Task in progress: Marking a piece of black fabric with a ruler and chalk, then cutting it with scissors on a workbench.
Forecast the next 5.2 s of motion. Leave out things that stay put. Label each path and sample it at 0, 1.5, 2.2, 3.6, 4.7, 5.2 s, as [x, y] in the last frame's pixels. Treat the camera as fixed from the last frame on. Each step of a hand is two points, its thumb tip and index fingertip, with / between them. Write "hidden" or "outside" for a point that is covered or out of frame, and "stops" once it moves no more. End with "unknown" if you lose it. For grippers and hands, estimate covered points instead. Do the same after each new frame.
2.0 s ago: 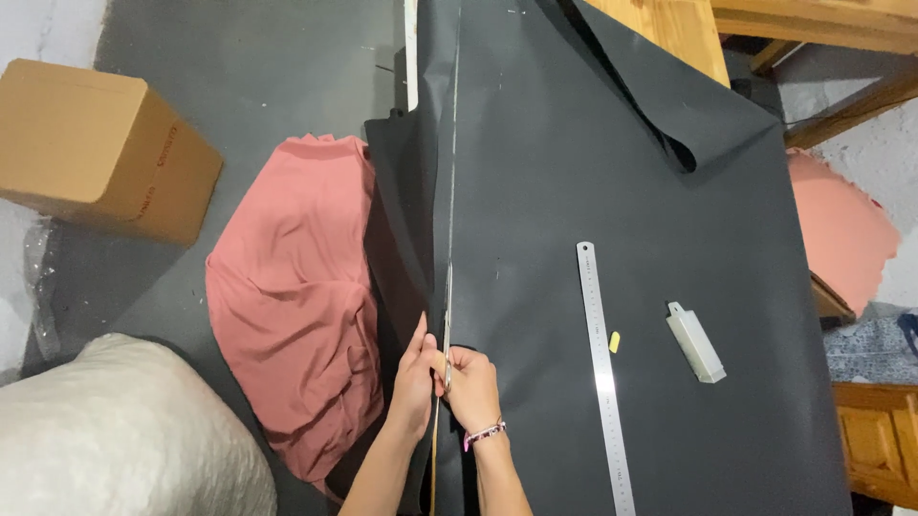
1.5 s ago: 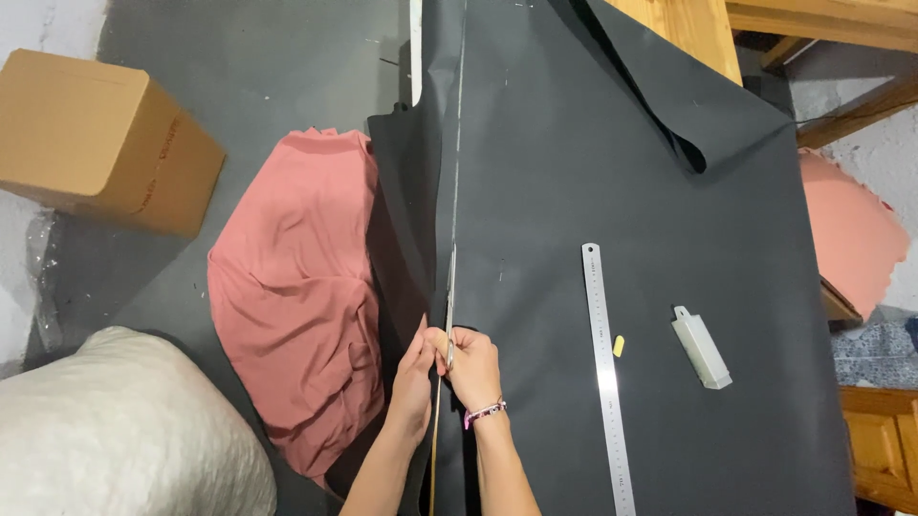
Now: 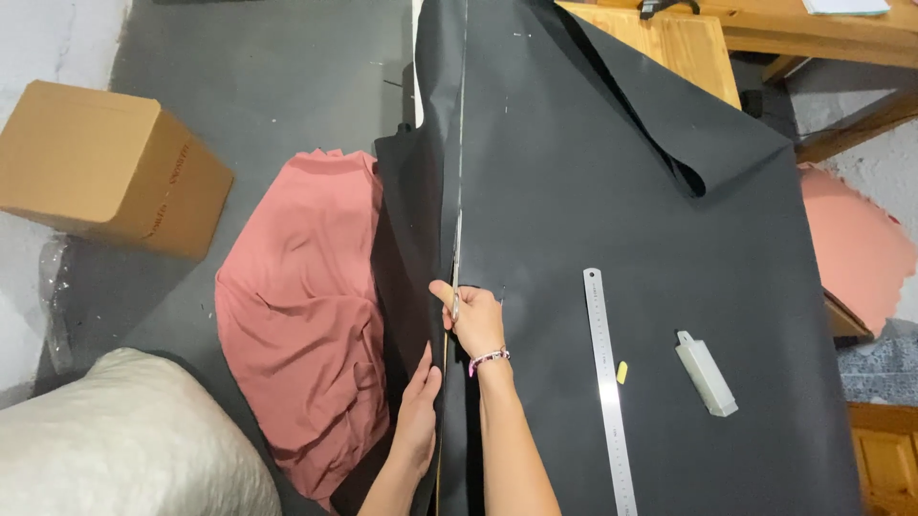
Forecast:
metal scissors: [456, 275] [460, 213] [464, 196] [653, 398] [596, 418] [608, 391]
large black fabric sheet: [638, 287] [634, 270] [636, 271] [622, 408] [618, 399] [618, 399]
left hand: [435, 370]/[432, 344] [435, 364]/[428, 348] [436, 363]/[429, 346] [418, 465]/[454, 468] outside outside
right hand: [429, 281]/[451, 326] [436, 214]/[456, 254] [438, 197]/[463, 235] [621, 424]/[637, 429] [582, 445]/[616, 442] [590, 424]/[617, 400]

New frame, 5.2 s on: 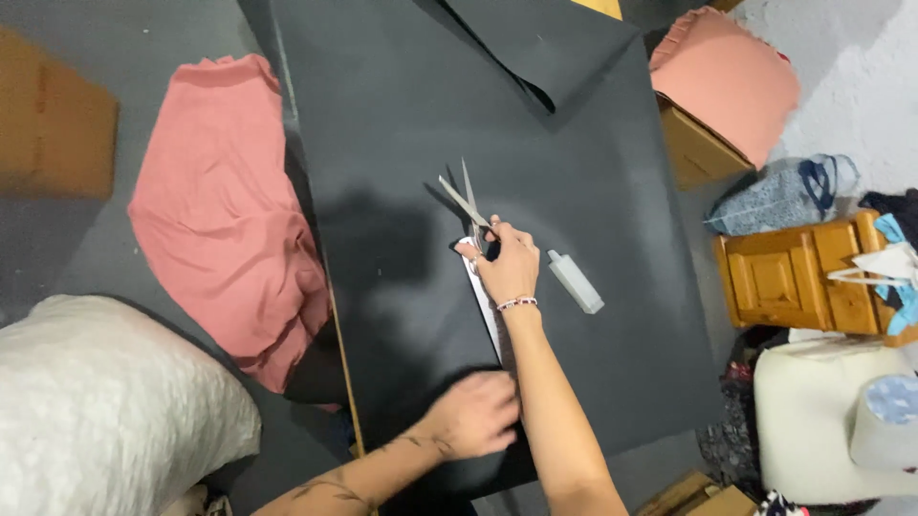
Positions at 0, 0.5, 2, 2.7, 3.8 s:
metal scissors: [475, 218] [489, 216] [461, 325] [470, 213] [551, 190]
long steel ruler: [499, 344] [509, 361] [486, 204] [482, 148] [485, 208]
large black fabric sheet: [495, 229] [495, 229] [495, 229] [503, 207] [491, 236]
left hand: [515, 438]/[513, 407] [513, 387]/[515, 394] [491, 219]/[472, 166] [401, 211]/[394, 181] [408, 270]/[384, 226]
right hand: [460, 246]/[487, 227] [481, 250]/[517, 248] [461, 352]/[488, 350] [456, 242]/[486, 246] [542, 220]/[568, 221]

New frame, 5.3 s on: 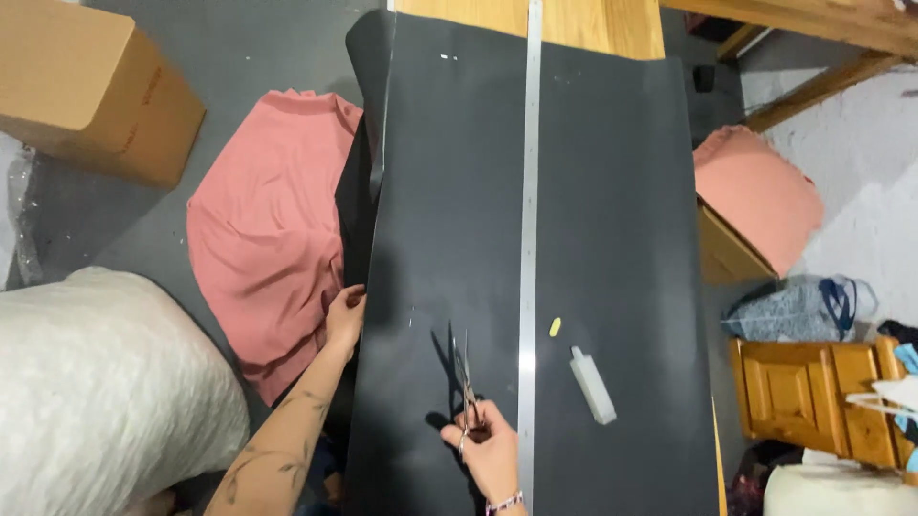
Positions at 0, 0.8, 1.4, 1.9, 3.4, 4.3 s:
metal scissors: [468, 390] [483, 402] [477, 356] [385, 227] [480, 109] [483, 112]
large black fabric sheet: [534, 287] [535, 267] [512, 234] [514, 215] [523, 195] [523, 215]
left hand: [368, 293]/[365, 288] [398, 259]/[382, 234] [329, 220]/[325, 217] [337, 230]/[330, 222] [374, 205]/[365, 206] [380, 144]/[382, 149]
right hand: [443, 433]/[474, 433] [463, 402]/[473, 424] [453, 374]/[468, 387] [375, 252]/[369, 269] [461, 132]/[488, 141] [459, 131]/[490, 135]

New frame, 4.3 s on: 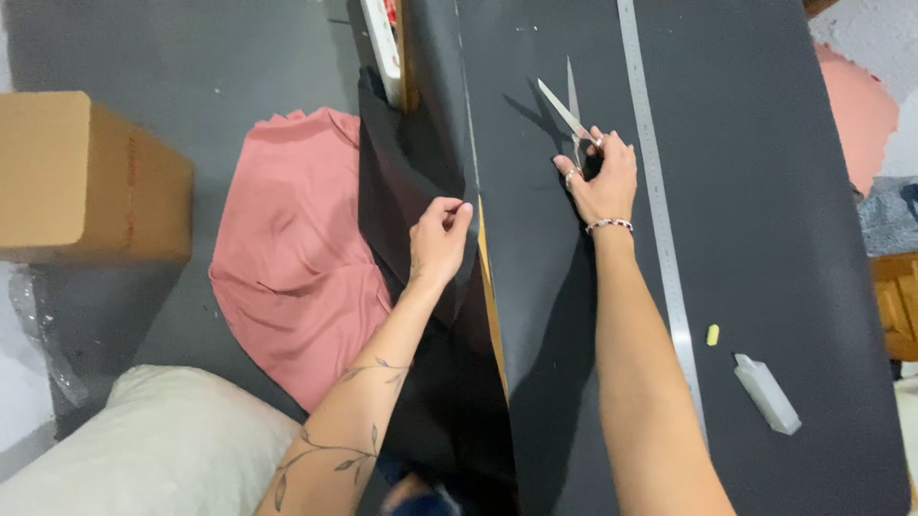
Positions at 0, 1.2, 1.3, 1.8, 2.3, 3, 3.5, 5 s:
metal scissors: [579, 130] [555, 162] [523, 203] [495, 229] [493, 236] [486, 225] [486, 204] [472, 144]
large black fabric sheet: [674, 258] [650, 127] [650, 134] [656, 134] [655, 165] [656, 169] [657, 167] [645, 110]
left hand: [467, 207]/[462, 207] [473, 151]/[446, 176] [470, 162]/[447, 184] [474, 159]/[468, 184] [468, 192]/[468, 211] [468, 205]/[468, 221] [469, 202]/[469, 217] [427, 159]/[414, 174]
right hand: [552, 160]/[591, 155] [524, 197]/[557, 200] [516, 247]/[524, 243] [475, 257]/[498, 272] [471, 257]/[494, 274] [463, 238]/[486, 260] [459, 217]/[484, 240] [451, 163]/[474, 184]

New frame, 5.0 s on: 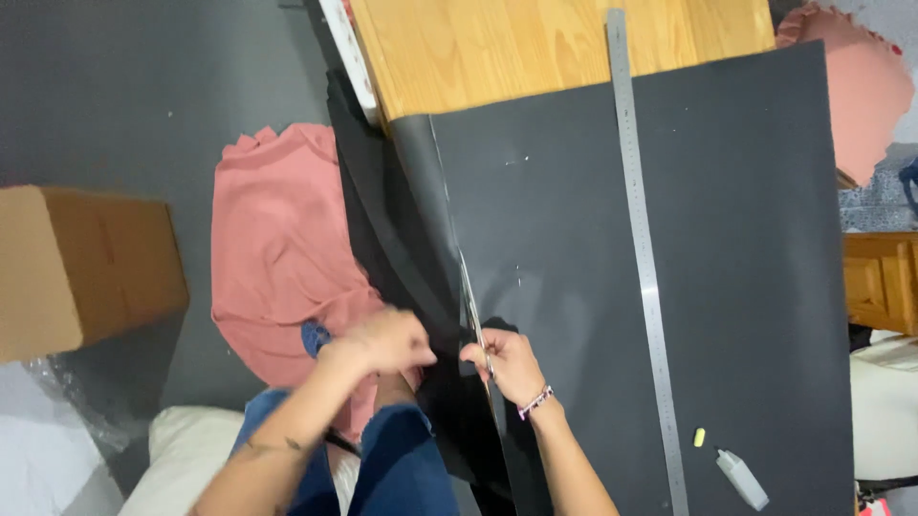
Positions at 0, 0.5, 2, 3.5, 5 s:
metal scissors: [475, 318] [476, 318] [478, 314] [465, 256] [459, 206]
left hand: [433, 353]/[421, 362] [531, 132]/[476, 93] [448, 127]/[452, 108] [449, 120]/[454, 102] [448, 108]/[459, 100]
right hand: [457, 347]/[480, 367] [458, 345]/[485, 366] [462, 347]/[482, 363] [447, 276]/[469, 298] [439, 231]/[470, 260]

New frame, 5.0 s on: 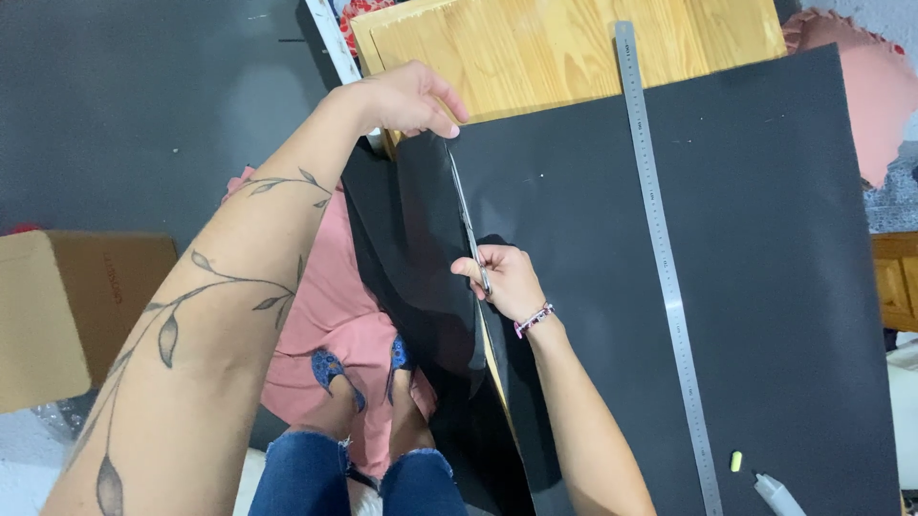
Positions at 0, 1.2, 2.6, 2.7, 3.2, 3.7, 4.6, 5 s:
metal scissors: [469, 232] [462, 219] [575, 301] [573, 304] stops
narrow black fabric strip: hidden hidden hidden hidden [406, 276] [393, 281] [40, 164] outside
left hand: [455, 135]/[465, 127] [445, 119]/[459, 117] [367, 372]/[375, 371] [369, 363]/[377, 362] [402, 268]/[383, 258] [390, 265]/[400, 269] outside [181, 6]/[172, 11]
right hand: [451, 262]/[484, 289] [442, 239]/[477, 268] [573, 360]/[598, 339] [579, 359]/[603, 337] [391, 332]/[389, 331] [387, 330]/[408, 296] [331, 210]/[334, 196] outside

